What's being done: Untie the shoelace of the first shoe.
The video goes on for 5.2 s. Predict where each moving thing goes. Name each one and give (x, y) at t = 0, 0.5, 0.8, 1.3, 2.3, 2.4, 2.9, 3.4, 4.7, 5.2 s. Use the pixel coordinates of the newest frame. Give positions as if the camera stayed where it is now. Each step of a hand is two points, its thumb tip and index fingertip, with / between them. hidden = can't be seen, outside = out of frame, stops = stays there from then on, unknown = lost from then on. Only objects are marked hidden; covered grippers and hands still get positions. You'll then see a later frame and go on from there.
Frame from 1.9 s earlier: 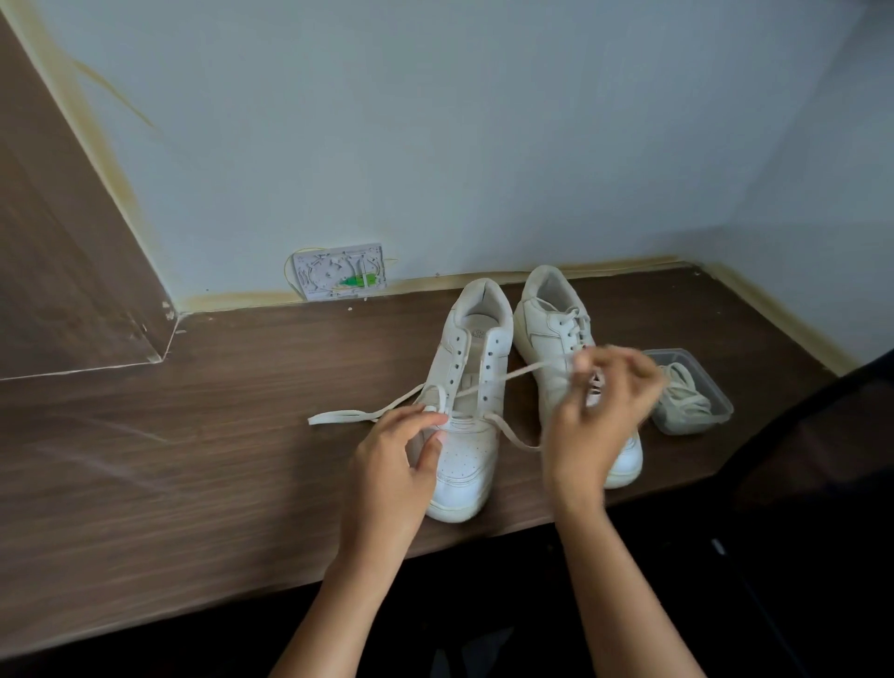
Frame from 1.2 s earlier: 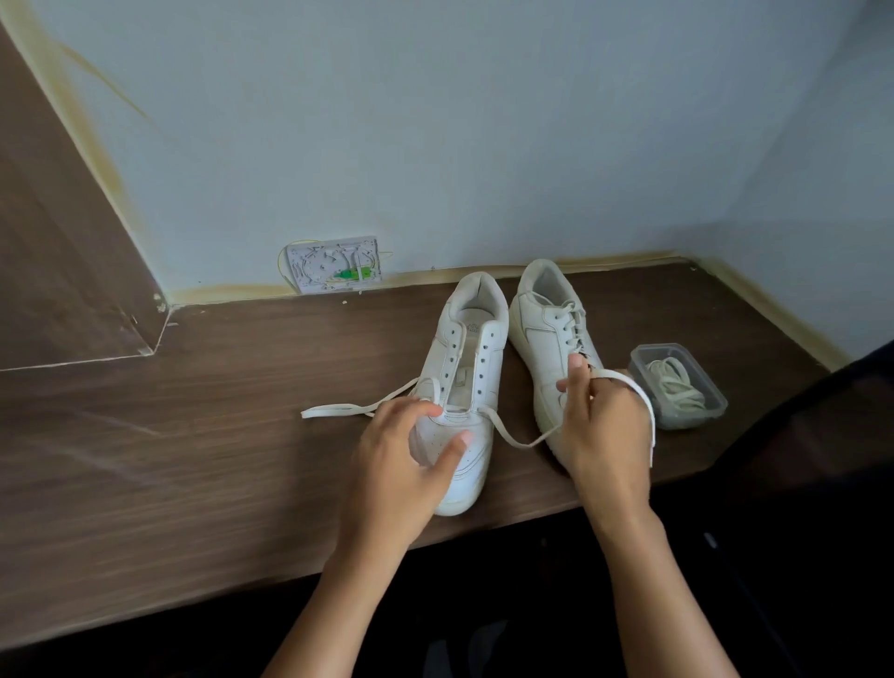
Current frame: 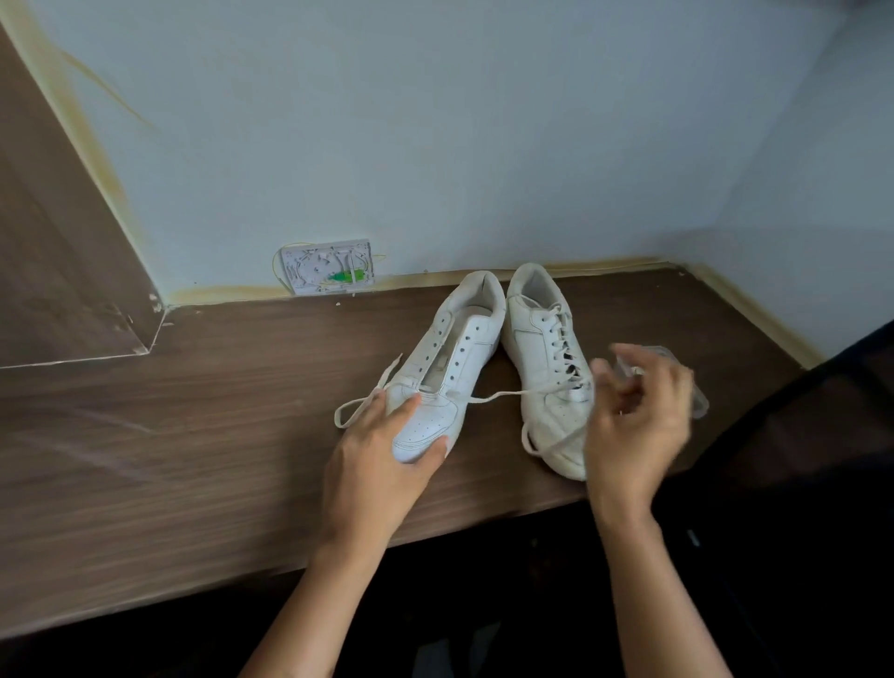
white sneaker: (447, 370) (446, 370) (445, 367) (445, 365) (439, 356) (438, 356) (434, 352) (423, 365) stops
white shoelace: (503, 396) (511, 369) (538, 398) (599, 447) (604, 474) (605, 476) (590, 444) (608, 451) (709, 486) hidden
left hand: (447, 438)/(419, 389) (445, 435)/(415, 391) (441, 433)/(413, 391) (439, 432)/(410, 391) (422, 421)/(414, 388) (422, 418)/(414, 386) (423, 408)/(412, 386) (488, 419)/(485, 398) (526, 389)/(528, 369) (834, 215)/(782, 274)
right hand: (601, 366)/(612, 357) (544, 372)/(532, 366) (614, 360)/(624, 352) (482, 395)/(472, 391) (437, 394)/(442, 388) (439, 396)/(435, 399) (505, 421)/(503, 426) (486, 450)/(480, 447) (644, 393)/(638, 398) (817, 192)/(786, 202)

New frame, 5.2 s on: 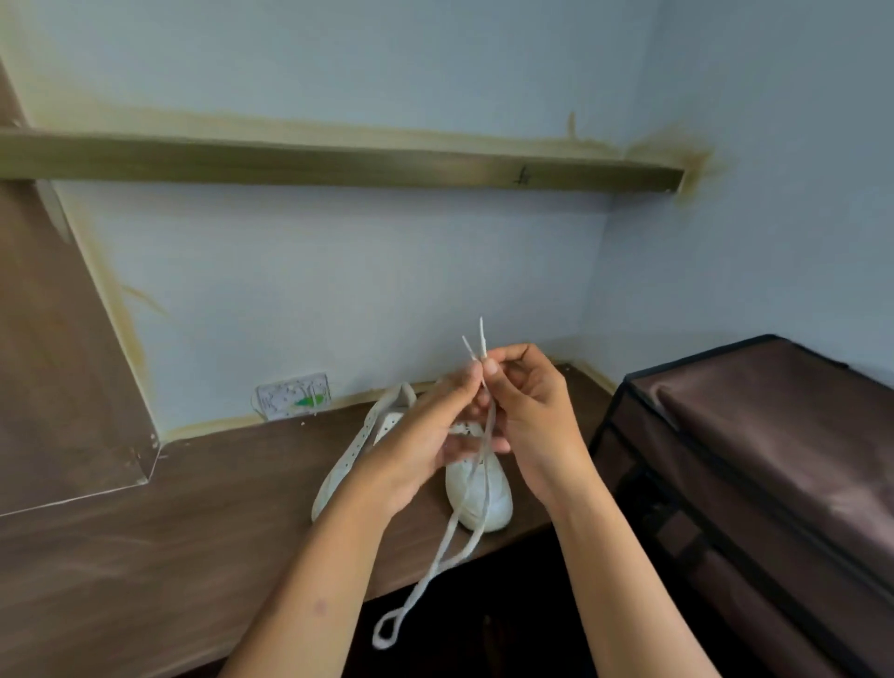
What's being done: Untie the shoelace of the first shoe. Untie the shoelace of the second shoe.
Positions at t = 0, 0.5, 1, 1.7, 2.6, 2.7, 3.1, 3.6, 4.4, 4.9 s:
white sneaker: (478, 478) (478, 478) (478, 478) (478, 478) (478, 478) (478, 478) (458, 451) (427, 482) stops
white shoelace: (454, 524) (491, 406) (453, 546) (416, 479) (305, 449) (311, 462) stops
white shoelace: (467, 438) (467, 438) (467, 438) (467, 438) (467, 438) (467, 438) (467, 438) (467, 438) (428, 468) (427, 461)
left hand: (487, 371)/(503, 388) (434, 363)/(445, 393) (480, 395)/(491, 419) (425, 412)/(454, 413) (312, 448)/(289, 459) (325, 446)/(299, 442) (383, 488)/(347, 445) (387, 462)/(359, 429) (424, 437)/(426, 445) (347, 403)/(353, 432)
right hand: (486, 362)/(482, 364) (601, 391)/(601, 392) (459, 408)/(442, 402) (431, 409)/(404, 421) (457, 477)/(452, 483) (467, 475)/(464, 472) (445, 484)/(476, 442) (422, 484)/(441, 465) (428, 445)/(440, 447) (517, 410)/(507, 424)

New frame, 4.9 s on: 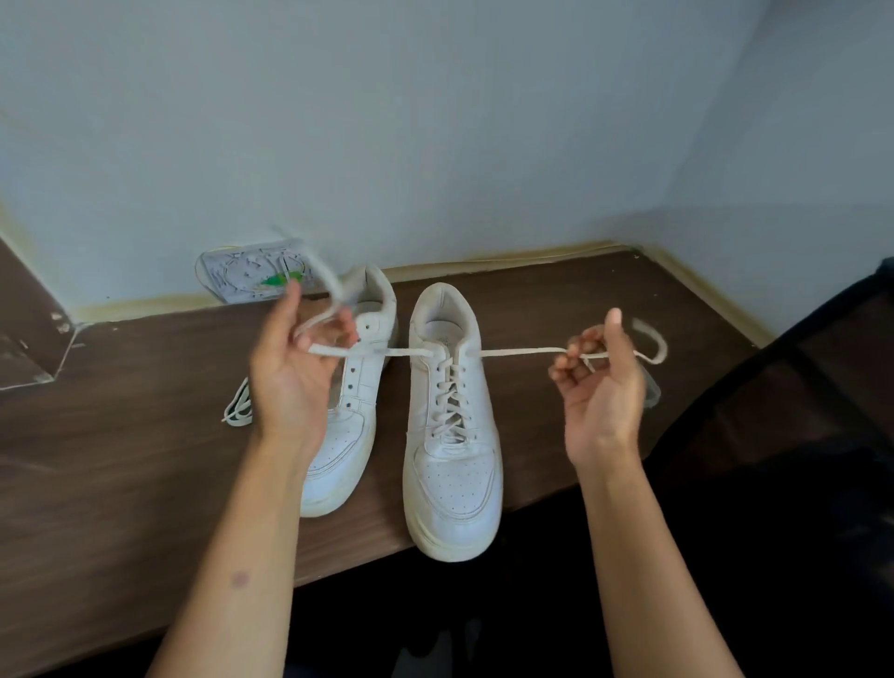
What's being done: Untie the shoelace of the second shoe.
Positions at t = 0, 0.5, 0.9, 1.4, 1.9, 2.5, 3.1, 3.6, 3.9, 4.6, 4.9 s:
white shoelace: (448, 384) (451, 397) (451, 406) (446, 401) (444, 407) (442, 405) (429, 388) (444, 398) (431, 384) (449, 391) (437, 383)
left hand: (311, 287)/(322, 338) (421, 347)/(432, 329) (443, 359)/(447, 350) (427, 358)/(435, 367) (437, 353)/(435, 349) (442, 359)/(438, 359) (387, 322)/(393, 364) (430, 349)/(436, 357) (362, 296)/(384, 319) (401, 324)/(424, 314) (376, 352)/(387, 329)
right hand: (605, 314)/(586, 336) (533, 377)/(535, 340) (400, 457)/(475, 377) (413, 453)/(483, 372) (410, 443)/(479, 372) (409, 443)/(480, 371) (412, 443)/(481, 370) (410, 442)/(479, 370) (411, 443)/(480, 371) (413, 434)/(484, 372) (429, 402)/(482, 376)

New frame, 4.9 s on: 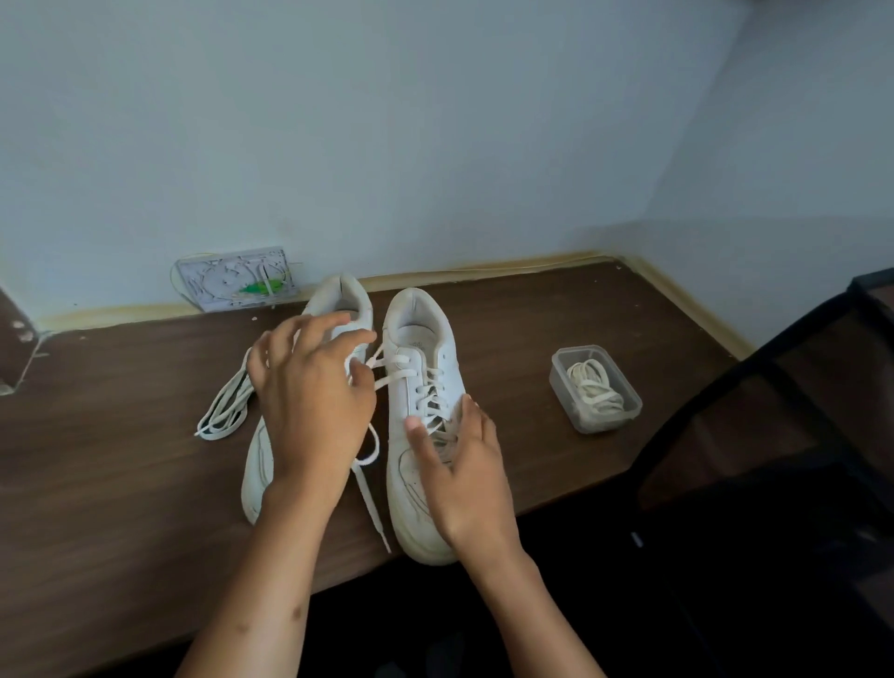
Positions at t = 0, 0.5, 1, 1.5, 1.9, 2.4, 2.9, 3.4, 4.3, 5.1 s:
white shoelace: (419, 396) (431, 404) (427, 404) (428, 408) (427, 403) (436, 392) (434, 399) (432, 401) (433, 405) (441, 402)
left hand: (357, 363)/(369, 340) (436, 447)/(404, 380) (409, 454)/(399, 381) (465, 466)/(403, 379) (463, 458)/(404, 374) (463, 460)/(405, 375) (467, 461)/(404, 380) (467, 462)/(404, 381) (469, 458)/(404, 378) (466, 460)/(397, 384)
right hand: (410, 415)/(465, 387) (438, 376)/(429, 356) (447, 374)/(437, 377) (444, 373)/(441, 378) (446, 353)/(471, 371) (508, 338)/(508, 347) (450, 361)/(452, 362) (440, 360)/(447, 351) (447, 362)/(446, 354) (527, 355)/(519, 356)

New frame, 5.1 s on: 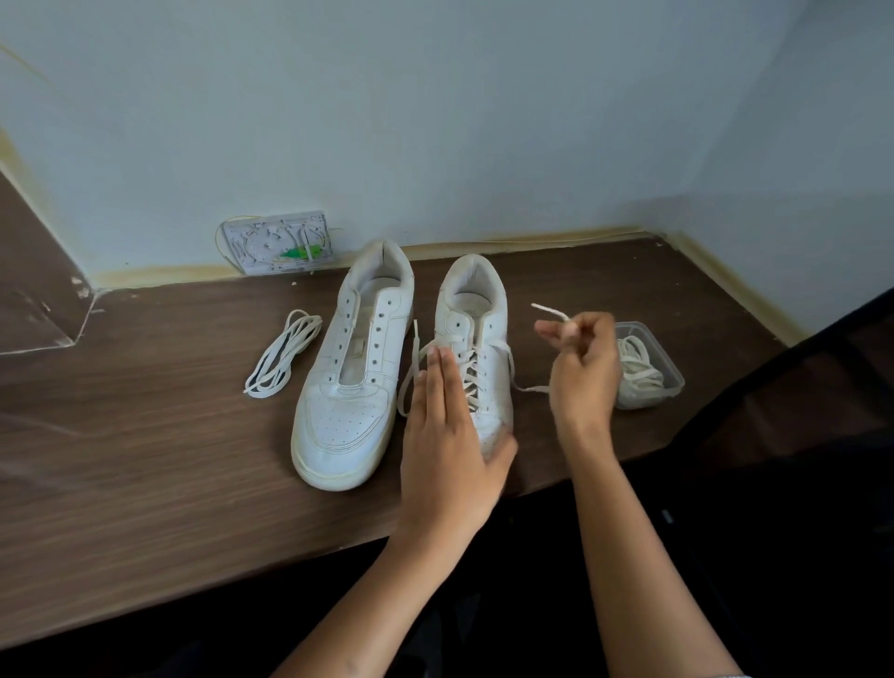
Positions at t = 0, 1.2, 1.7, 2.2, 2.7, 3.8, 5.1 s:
white shoelace: (482, 370) (478, 369) (474, 378) (473, 373) (481, 362) (474, 369) (490, 389)
left hand: (507, 427)/(440, 351) (503, 423)/(433, 352) (508, 419)/(430, 353) (505, 420)/(429, 355) (505, 419)/(431, 348) (504, 422)/(429, 354) (474, 350)/(475, 349)
right hand: (572, 327)/(564, 327) (496, 326)/(499, 339) (475, 342)/(476, 338) (476, 327)/(485, 322) (539, 304)/(545, 294) (500, 327)/(506, 312) (456, 428)/(514, 367)

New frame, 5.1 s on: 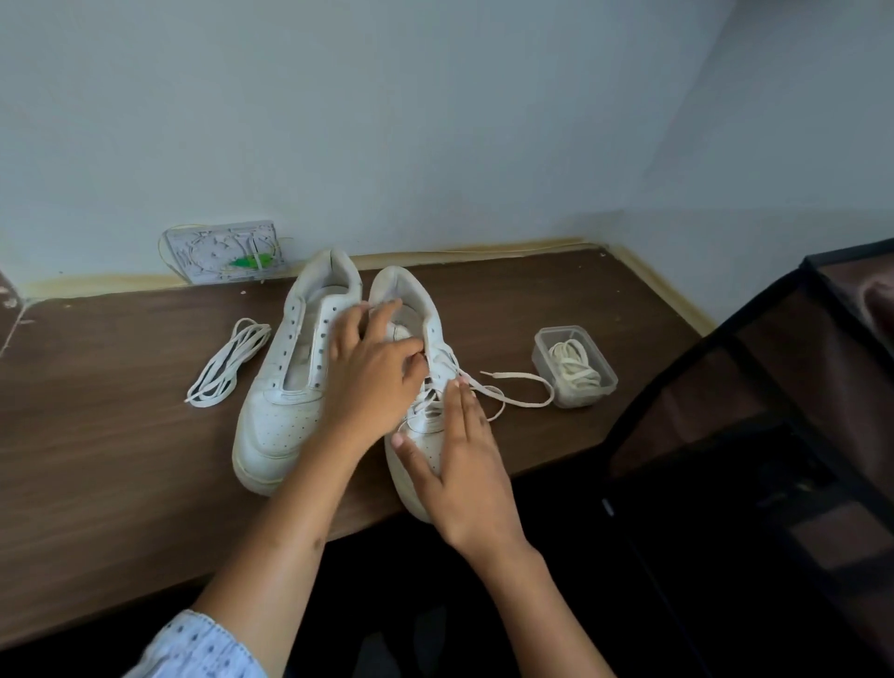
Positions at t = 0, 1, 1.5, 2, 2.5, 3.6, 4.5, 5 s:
white shoelace: (436, 391) (432, 387) (425, 373) (426, 382) (430, 383) (427, 394) stops
left hand: (420, 354)/(421, 353) (416, 347)/(423, 330) (367, 311)/(383, 344) (405, 341)/(414, 344) (425, 352)/(421, 349) (418, 363)/(414, 342) (421, 357)/(398, 313) (426, 355)/(425, 364)

